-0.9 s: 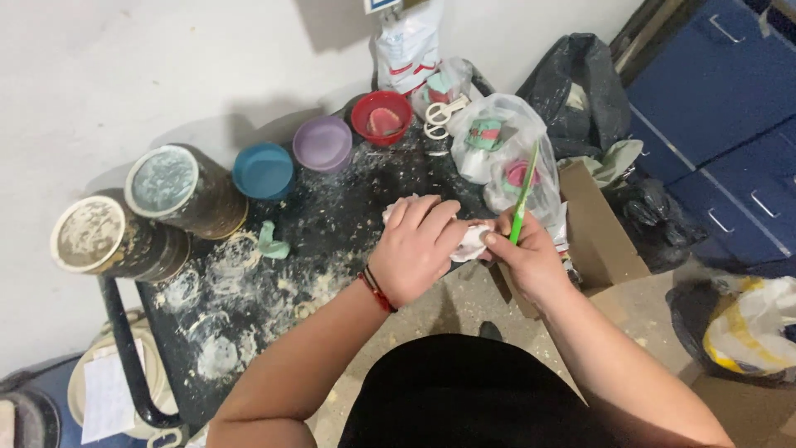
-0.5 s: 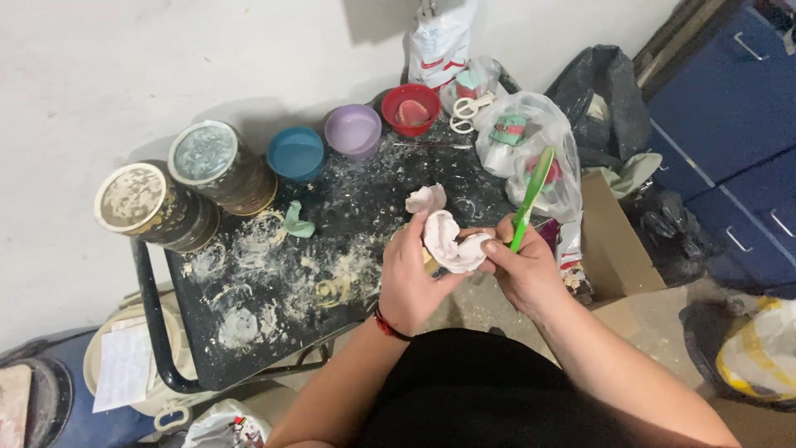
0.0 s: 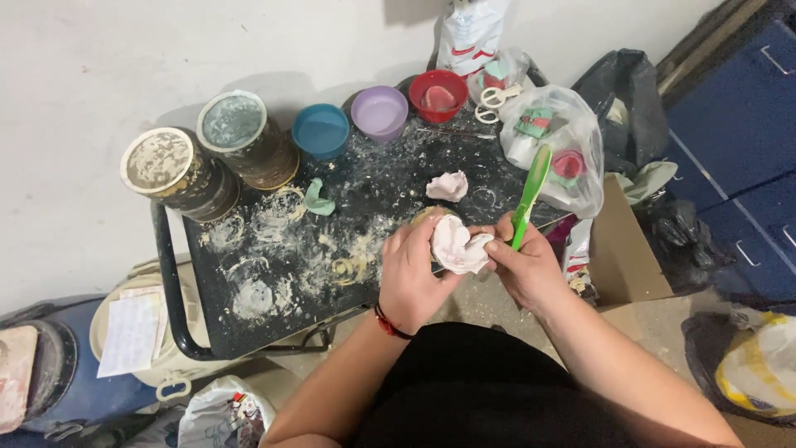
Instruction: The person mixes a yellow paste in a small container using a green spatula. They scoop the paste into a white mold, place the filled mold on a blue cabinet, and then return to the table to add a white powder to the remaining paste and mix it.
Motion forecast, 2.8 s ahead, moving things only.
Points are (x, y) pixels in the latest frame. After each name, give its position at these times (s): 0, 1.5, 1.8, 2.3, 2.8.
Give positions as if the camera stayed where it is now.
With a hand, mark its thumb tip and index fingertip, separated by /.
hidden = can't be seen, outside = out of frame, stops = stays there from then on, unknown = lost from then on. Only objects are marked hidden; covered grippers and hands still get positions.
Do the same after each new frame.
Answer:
green spatula: (530, 199) (464, 238) (467, 249) (476, 232) (460, 251)
white dental mold: (459, 246) (401, 249) (398, 245) (392, 244) (423, 231)
left hand: (468, 266)/(437, 211) (425, 263)/(385, 240) (419, 254)/(381, 236) (418, 260)/(369, 219) (448, 249)/(399, 205)
right hand: (482, 245)/(505, 239) (468, 247)/(465, 236) (473, 252)/(468, 243) (512, 231)/(500, 228) (477, 272)/(473, 257)

